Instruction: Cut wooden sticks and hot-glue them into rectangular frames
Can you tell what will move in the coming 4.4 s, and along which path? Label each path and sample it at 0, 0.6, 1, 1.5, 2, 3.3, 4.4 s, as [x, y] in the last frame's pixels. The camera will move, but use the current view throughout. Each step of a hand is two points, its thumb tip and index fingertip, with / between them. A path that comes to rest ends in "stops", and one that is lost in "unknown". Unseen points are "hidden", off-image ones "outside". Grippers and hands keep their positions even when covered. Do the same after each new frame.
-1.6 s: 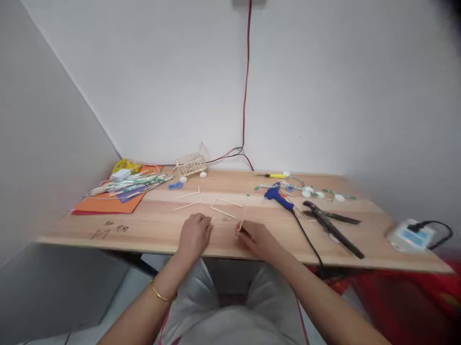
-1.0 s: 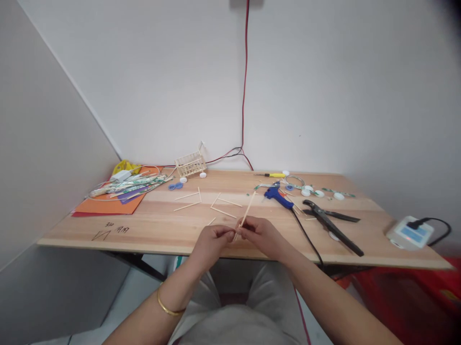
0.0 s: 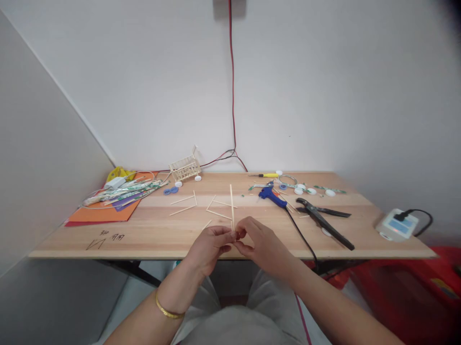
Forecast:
black cutting pliers: [321, 218] [321, 218] [321, 218] [321, 217] hidden [257, 239] [272, 232]
long wooden stick: [233, 211] [245, 216] [248, 216] [241, 218] [232, 212] [247, 217] [260, 207]
left hand: [239, 234]/[240, 236] [243, 241]/[246, 242] [244, 240]/[247, 246] [239, 237]/[241, 244] [232, 232]/[235, 238] [226, 232]/[234, 229] [247, 221]/[248, 224]
right hand: [240, 241]/[239, 239] [240, 236]/[240, 240] [240, 238]/[242, 242] [317, 225]/[324, 204] unknown

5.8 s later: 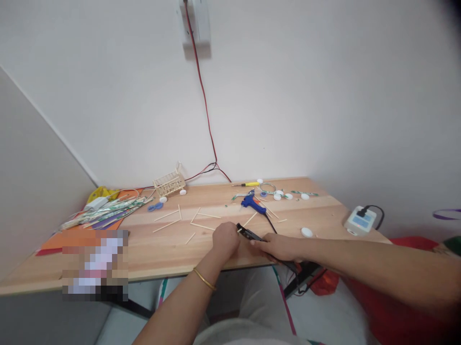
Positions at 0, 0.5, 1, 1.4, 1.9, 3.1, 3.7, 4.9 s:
black cutting pliers: [258, 241] [257, 235] [291, 211] [288, 212] stops
long wooden stick: [248, 222] [246, 215] [246, 215] [246, 215] [241, 217] [212, 237] [210, 233] [211, 242]
bunch of short wooden stick pieces: hidden hidden [212, 231] [198, 236] [177, 243] [213, 245] [212, 245] [206, 248]
left hand: [233, 232]/[234, 233] [234, 232]/[235, 234] [217, 231]/[216, 231] [203, 236]/[202, 235] [180, 241]/[180, 242] [217, 241]/[217, 244] [216, 244]/[218, 249] [201, 252]/[206, 241]
right hand: [249, 239]/[266, 257] [247, 238]/[267, 253] [284, 212]/[295, 213] [262, 208]/[263, 209] [247, 224]/[251, 228] [216, 257]/[217, 256] [215, 258]/[218, 258] [209, 248]/[209, 253]

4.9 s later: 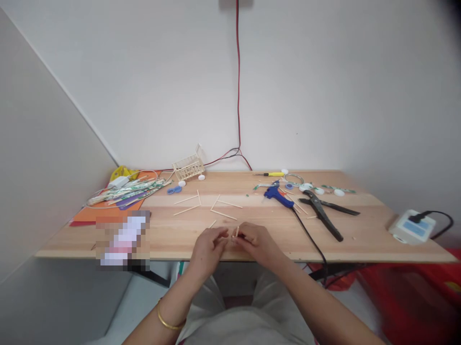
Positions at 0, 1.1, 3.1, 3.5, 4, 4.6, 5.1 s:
black cutting pliers: [323, 210] [323, 210] [322, 211] [343, 207] [295, 252] [281, 259] [276, 254]
long wooden stick: [237, 233] [246, 226] [248, 221] [242, 220] [263, 233] [264, 240] [261, 232]
bunch of short wooden stick pieces: [230, 237] [241, 239] [245, 233] [239, 232] [253, 241] hidden hidden
left hand: [224, 241]/[230, 230] [248, 244]/[249, 250] [251, 233]/[250, 234] [246, 233]/[246, 238] [255, 246]/[260, 252] [243, 249]/[256, 251] [242, 246]/[247, 257]
right hand: [234, 239]/[234, 243] [240, 235]/[243, 243] [321, 220]/[328, 200] [340, 217]/[331, 204] [302, 272]/[290, 238] [288, 277]/[279, 253] [284, 274]/[281, 262]

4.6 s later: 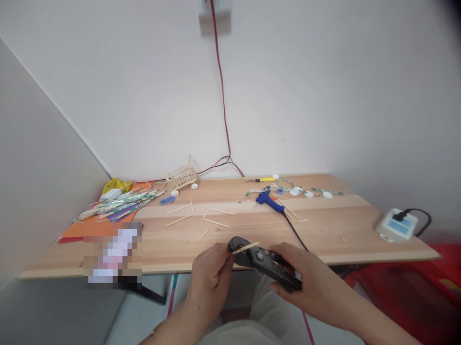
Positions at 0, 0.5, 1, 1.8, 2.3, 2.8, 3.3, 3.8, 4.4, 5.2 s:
black cutting pliers: [267, 265] [263, 261] [262, 270] [275, 243] [277, 238] [274, 232] [312, 208] stops
long wooden stick: [246, 247] [244, 239] [245, 245] [260, 225] [261, 223] [267, 217] [267, 217] [239, 230] [240, 232] hidden
left hand: [230, 257]/[243, 259] [230, 254]/[235, 265] [237, 255]/[239, 261] [249, 231]/[249, 235] [250, 228]/[249, 232] [246, 225]/[247, 231] [241, 228]/[241, 238] unknown
right hand: [275, 284]/[266, 260] [272, 281]/[270, 269] [261, 283]/[266, 289] [266, 250]/[284, 260] [268, 243]/[293, 266] [272, 237]/[288, 253] [304, 212]/[321, 214] [245, 230]/[245, 229] [241, 230]/[240, 225] [245, 230]/[247, 232]

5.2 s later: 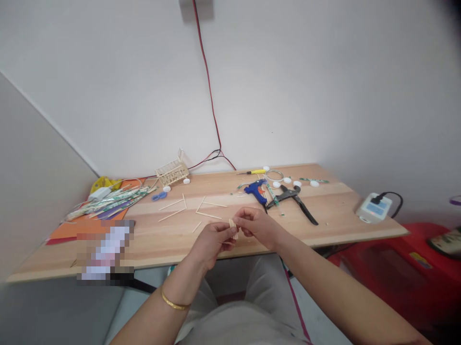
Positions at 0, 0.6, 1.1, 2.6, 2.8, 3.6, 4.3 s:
black cutting pliers: [295, 198] [295, 198] [295, 198] hidden [302, 198] [255, 236] [253, 241]
left hand: [240, 228]/[239, 233] [238, 226]/[235, 232] [240, 228]/[238, 237] [232, 233]/[232, 242] [229, 232]/[230, 239] [224, 234]/[233, 233] [224, 236]/[236, 228]
right hand: [234, 219]/[237, 222] [239, 237]/[237, 231] [239, 237]/[238, 234] unknown

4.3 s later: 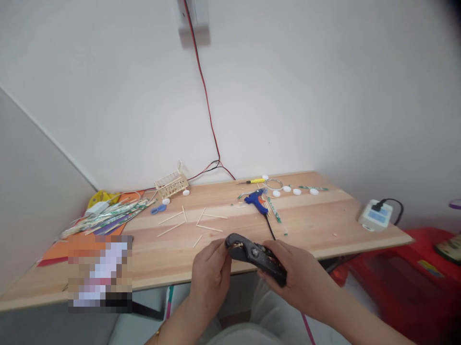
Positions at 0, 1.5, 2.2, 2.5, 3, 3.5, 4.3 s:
black cutting pliers: [257, 257] [280, 233] [304, 207] [300, 209] stops
bunch of short wooden stick pieces: [232, 245] [255, 224] [250, 230] [240, 235] [227, 247] [206, 251] [206, 244]
left hand: [227, 252]/[239, 244] [258, 226]/[261, 231] [257, 233]/[257, 234] [246, 239]/[245, 237] [230, 254]/[231, 255] [192, 255]/[197, 249] [197, 251]/[200, 241]
right hand: [268, 270]/[262, 256] [279, 240]/[289, 240] [294, 209]/[312, 213] [289, 207]/[299, 196] [223, 251]/[218, 250] [206, 247]/[203, 251] [208, 239]/[205, 240]

